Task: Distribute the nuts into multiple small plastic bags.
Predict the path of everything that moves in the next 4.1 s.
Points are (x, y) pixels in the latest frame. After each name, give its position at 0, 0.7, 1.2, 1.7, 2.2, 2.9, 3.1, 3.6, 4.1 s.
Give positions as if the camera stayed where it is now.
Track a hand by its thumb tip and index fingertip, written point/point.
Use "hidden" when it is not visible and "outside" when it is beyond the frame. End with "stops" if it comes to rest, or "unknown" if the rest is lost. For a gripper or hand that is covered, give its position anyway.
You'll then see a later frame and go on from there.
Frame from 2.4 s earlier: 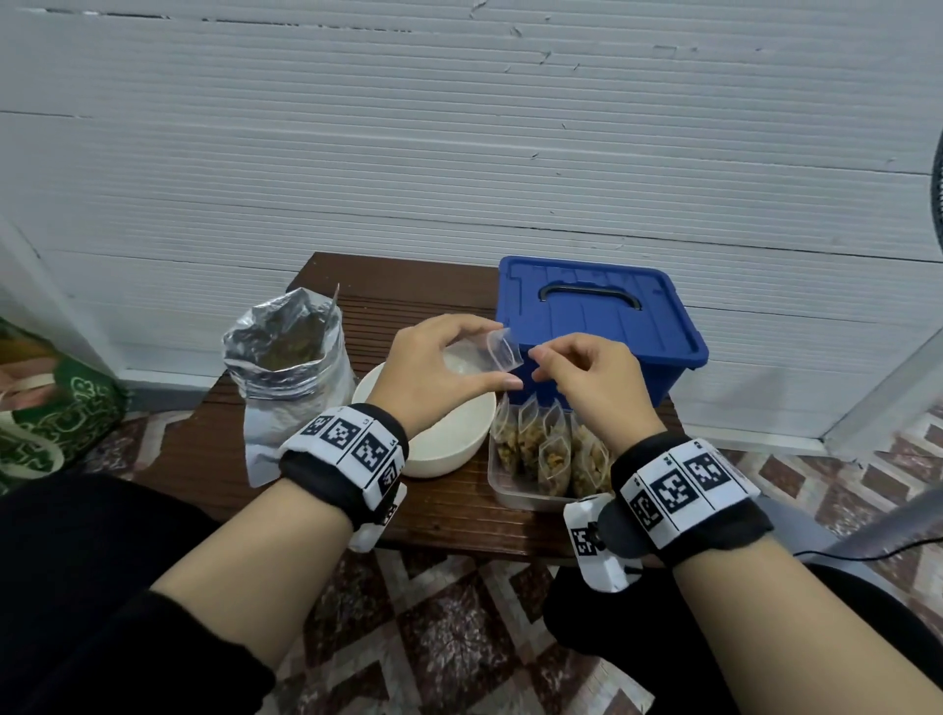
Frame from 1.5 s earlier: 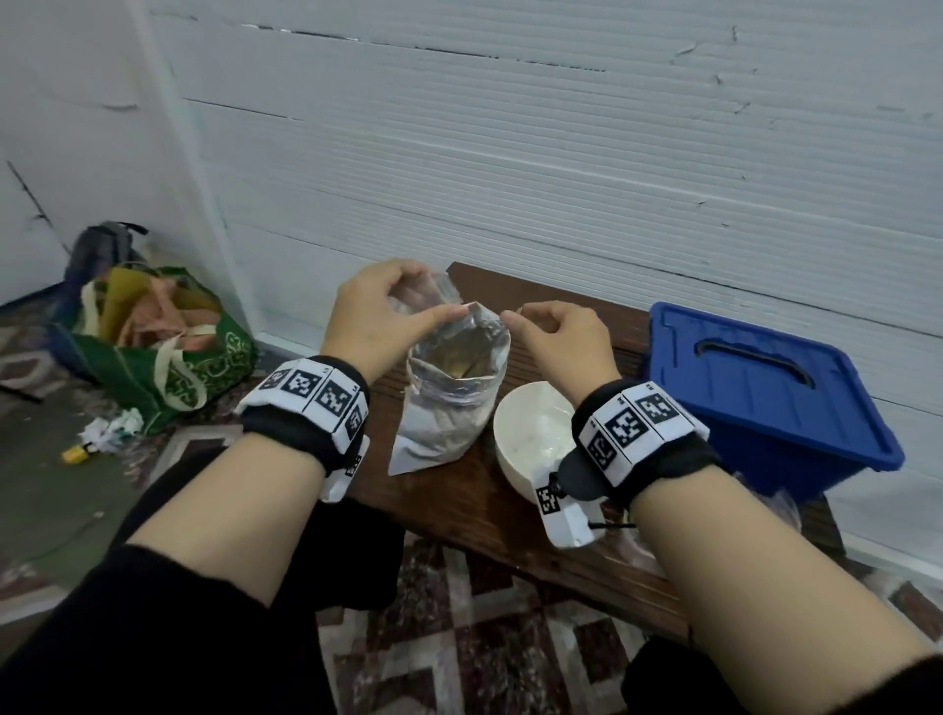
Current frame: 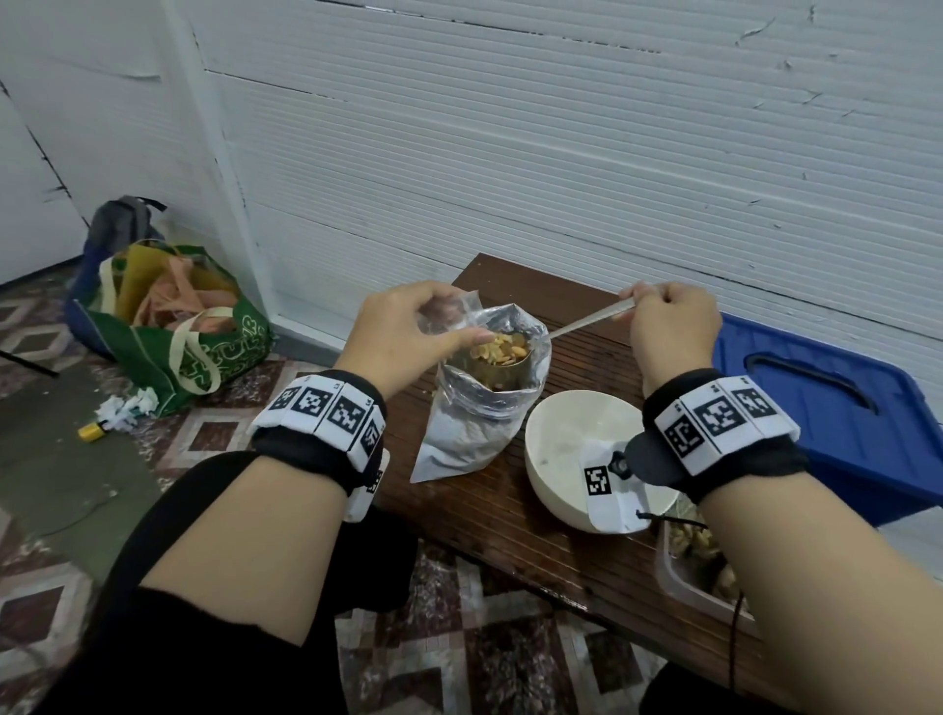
metal spoon: (567, 329) (548, 287) (596, 256) (513, 350) (541, 352) (587, 301) (565, 293) (578, 252) (530, 340)
small clear zip bag: (449, 317) (474, 331) (446, 296) (461, 306) (464, 308) (462, 319) (470, 322) (470, 303) (456, 300)
left hand: (494, 343)/(470, 303) (537, 354)/(508, 317) (488, 299)/(466, 290) (505, 320)/(491, 303) (503, 324)/(490, 304) (494, 346)/(476, 300) (511, 351)/(495, 306) (493, 316)/(471, 301) (494, 314)/(472, 306)
right hand: (646, 287)/(615, 301) (609, 238)/(581, 251) (698, 200)/(671, 207) (517, 332)/(505, 337) (588, 306)/(563, 326) (684, 261)/(649, 278) (652, 245)/(615, 263) (662, 203)/(634, 210) (539, 307)/(525, 311)

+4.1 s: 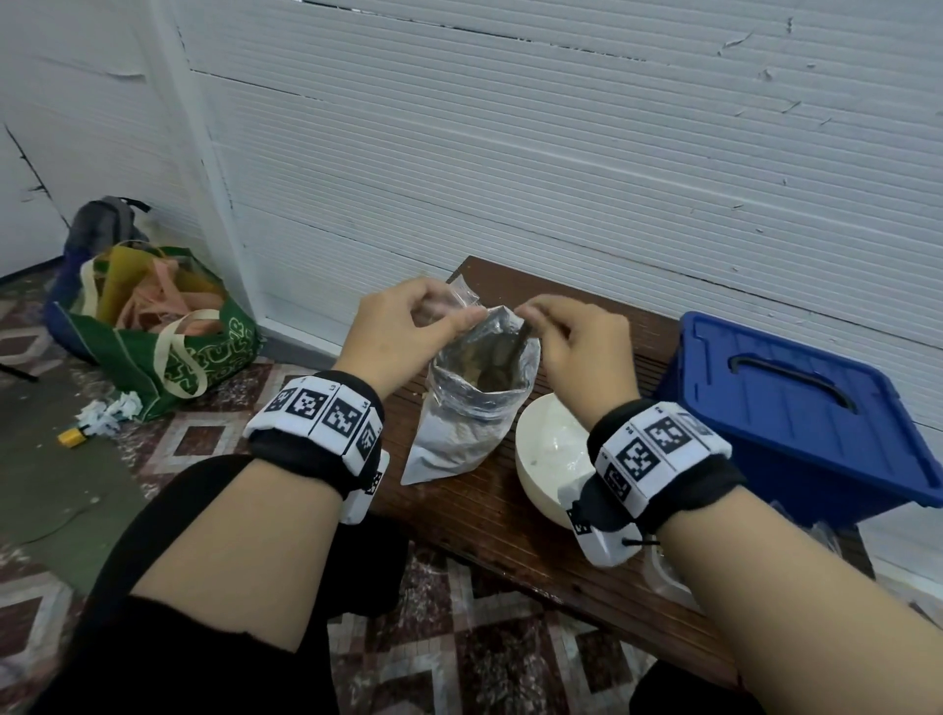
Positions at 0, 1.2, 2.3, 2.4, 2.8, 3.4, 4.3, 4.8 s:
metal spoon: (520, 342) (577, 312) (584, 251) (571, 276) (522, 346) (541, 336) stops
small clear zip bag: (446, 302) (449, 313) (436, 300) (435, 297) (449, 296) (512, 311) (699, 498) (698, 536)
left hand: (484, 316)/(463, 308) (484, 335)/(465, 299) (481, 304)/(457, 308) (479, 300)/(457, 302) (487, 296)/(480, 281) (538, 265)/(539, 254) (724, 489)/(718, 474) (724, 558)/(711, 524)
right hand: (528, 309)/(515, 313) (662, 275)/(627, 285) (683, 196)/(652, 204) (661, 215)/(633, 223) (545, 311)/(540, 324) (598, 250)/(576, 293) (750, 426)/(732, 462) (757, 457)/(739, 483)

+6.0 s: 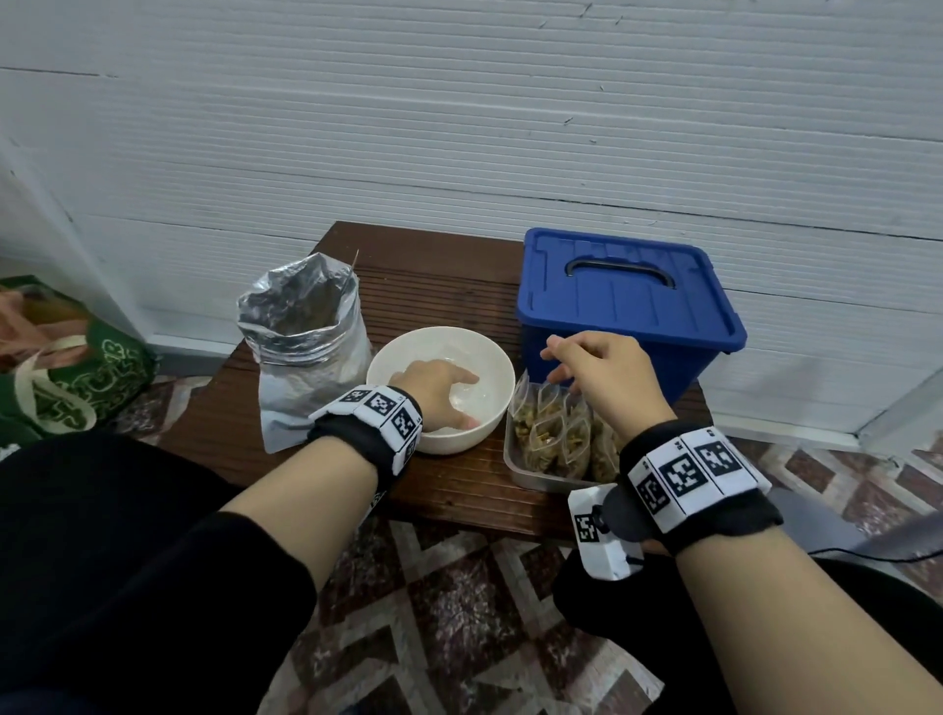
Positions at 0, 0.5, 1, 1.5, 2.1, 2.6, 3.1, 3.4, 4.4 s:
metal spoon: (351, 270) (351, 270) (351, 270) (351, 270) (351, 270) (351, 270) hidden hidden (318, 304)
small clear zip bag: (460, 389) (456, 368) (495, 308) (510, 321) (512, 313) (509, 307) (379, 244) (19, 174) outside
left hand: (472, 426)/(474, 381) (464, 355)/(460, 348) (485, 282)/(488, 298) (523, 321)/(486, 269) (549, 364)/(536, 322) (542, 360)/(530, 311) (486, 288)/(467, 259) (378, 238)/(359, 215) (282, 273)/(258, 254)
right hand: (550, 336)/(539, 358) (540, 340)/(531, 355) (534, 334)/(530, 352) (537, 344)/(538, 369) (549, 316)/(535, 349) (553, 319)/(539, 341) (505, 287)/(493, 309) (415, 258)/(407, 278) (318, 277)/(319, 289)

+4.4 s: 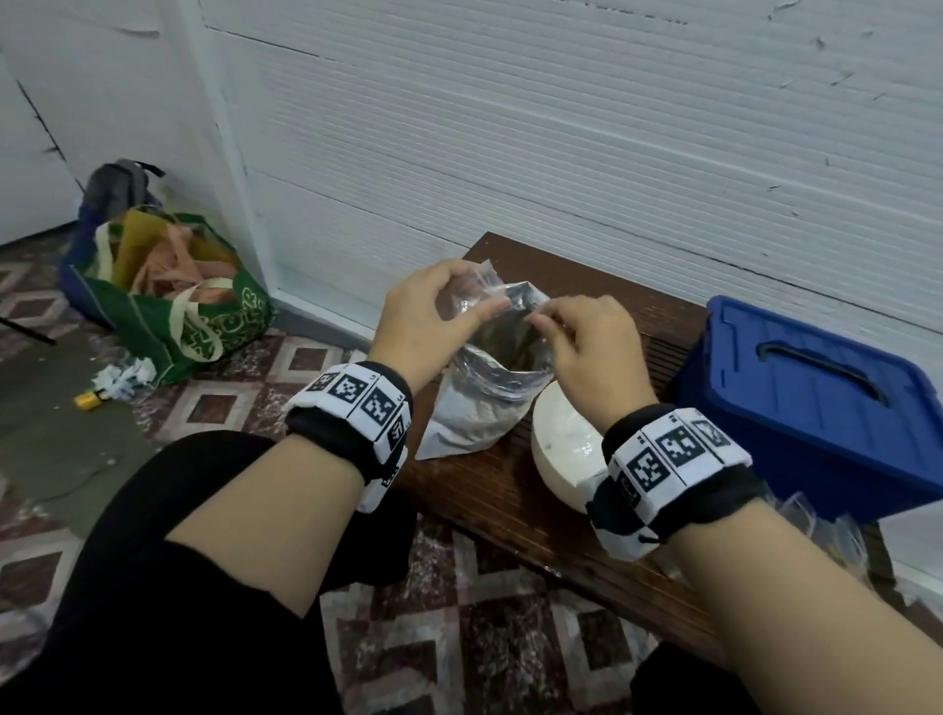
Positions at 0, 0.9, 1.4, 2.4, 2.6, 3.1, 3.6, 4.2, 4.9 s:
metal spoon: (526, 339) (574, 316) (582, 280) (577, 284) (526, 316) (537, 330) (558, 329) (597, 273) (572, 260)
small clear zip bag: (470, 293) (475, 287) (484, 302) (478, 262) (483, 271) (482, 281) (467, 266) (477, 295) (495, 307)
left hand: (507, 303)/(487, 278) (508, 306)/(487, 281) (530, 328)/(507, 297) (510, 269)/(499, 261) (521, 293)/(503, 266) (521, 293)/(502, 273) (504, 275)/(485, 255) (511, 328)/(498, 279) (534, 339)/(521, 283)
right hand: (537, 315)/(529, 324) (663, 276)/(631, 278) (666, 229)/(635, 236) (644, 226)/(620, 232) (549, 288)/(535, 295) (552, 306)/(536, 319) (629, 282)/(602, 292) (694, 223)/(657, 231) (644, 207)/(617, 213)

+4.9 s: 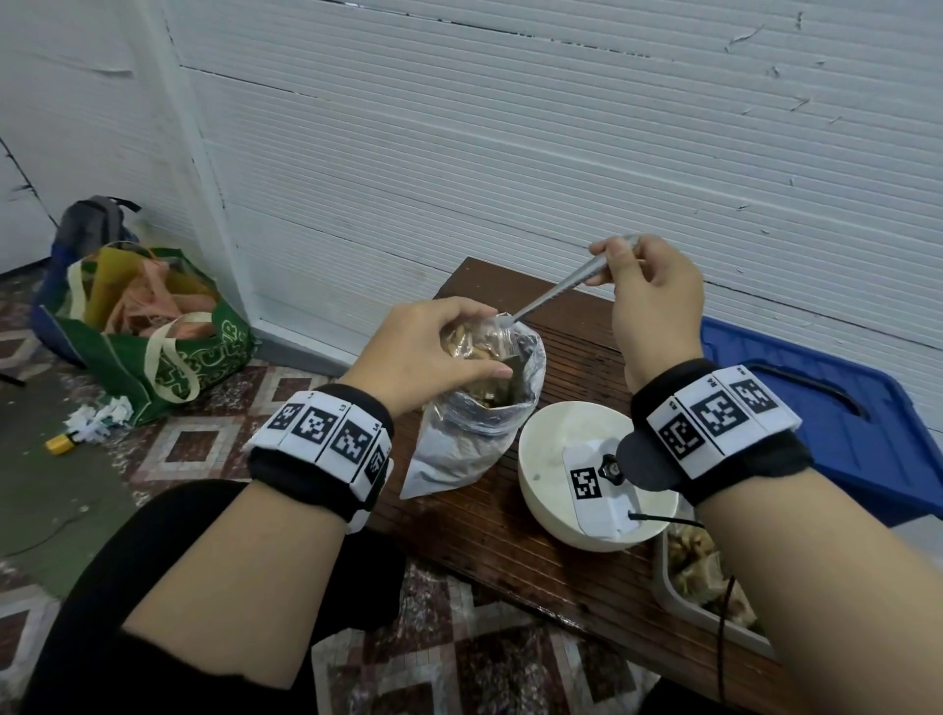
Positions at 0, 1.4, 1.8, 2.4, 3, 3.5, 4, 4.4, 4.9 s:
metal spoon: (548, 295) (525, 368) (562, 334) (561, 299) (588, 247) (531, 354) (539, 340) stops
small clear zip bag: (474, 343) (457, 318) (449, 318) (468, 334) (449, 310) (460, 294) (487, 315) (582, 354) (707, 455)
left hand: (515, 376)/(499, 317) (495, 338)/(477, 305) (489, 343)/(469, 312) (501, 364)/(489, 318) (490, 324)/(468, 309) (496, 294)/(478, 276) (515, 299)/(509, 268) (601, 341)/(599, 305) (731, 446)/(713, 418)
right hand: (617, 241)/(590, 248) (562, 324)/(540, 338) (643, 285)/(613, 296) (648, 242)/(615, 256) (691, 186)/(658, 190) (553, 310)/(545, 322) (559, 300)/(556, 313) (639, 282)/(628, 334) (807, 385)/(769, 410)

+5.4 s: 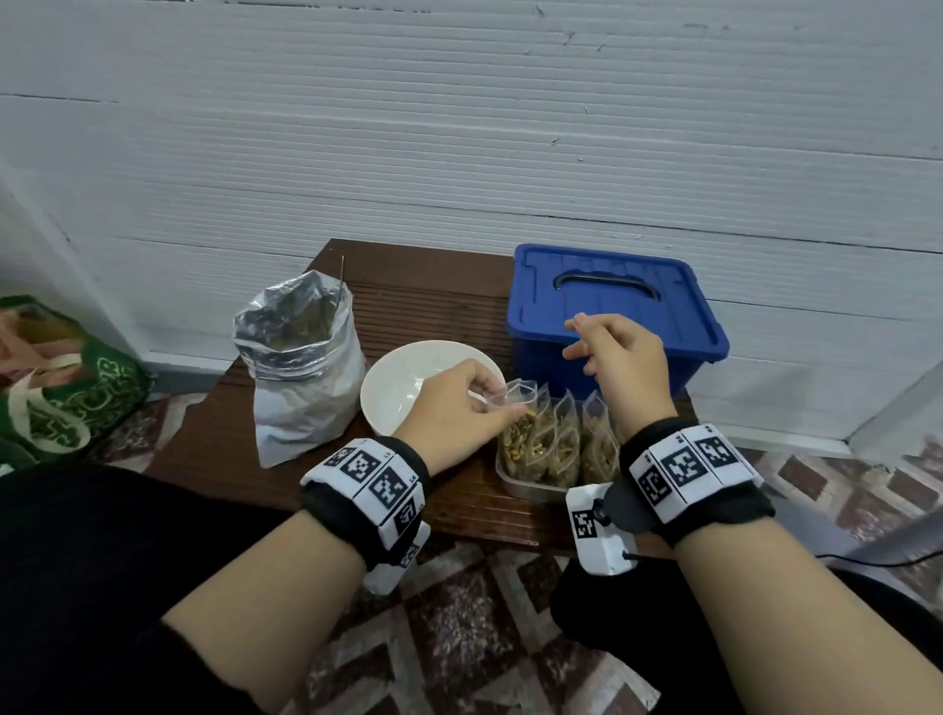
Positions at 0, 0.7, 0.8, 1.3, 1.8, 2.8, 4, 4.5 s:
small clear zip bag: hidden hidden hidden (444, 401) (447, 400) (507, 342) (511, 340) (511, 329)
left hand: (527, 410)/(504, 397) (537, 442)/(510, 410) (521, 397)/(495, 393) (458, 419)/(442, 366) (446, 393)/(437, 381) (513, 323)/(499, 304) (538, 378)/(526, 321) (526, 354)/(519, 310)
right hand: (580, 314)/(563, 332) (583, 322)/(569, 337) (584, 320)/(570, 334) (556, 314)/(545, 327) (549, 320)/(537, 333) (536, 341)/(529, 348) (531, 330)/(536, 329) (546, 303)/(535, 321)

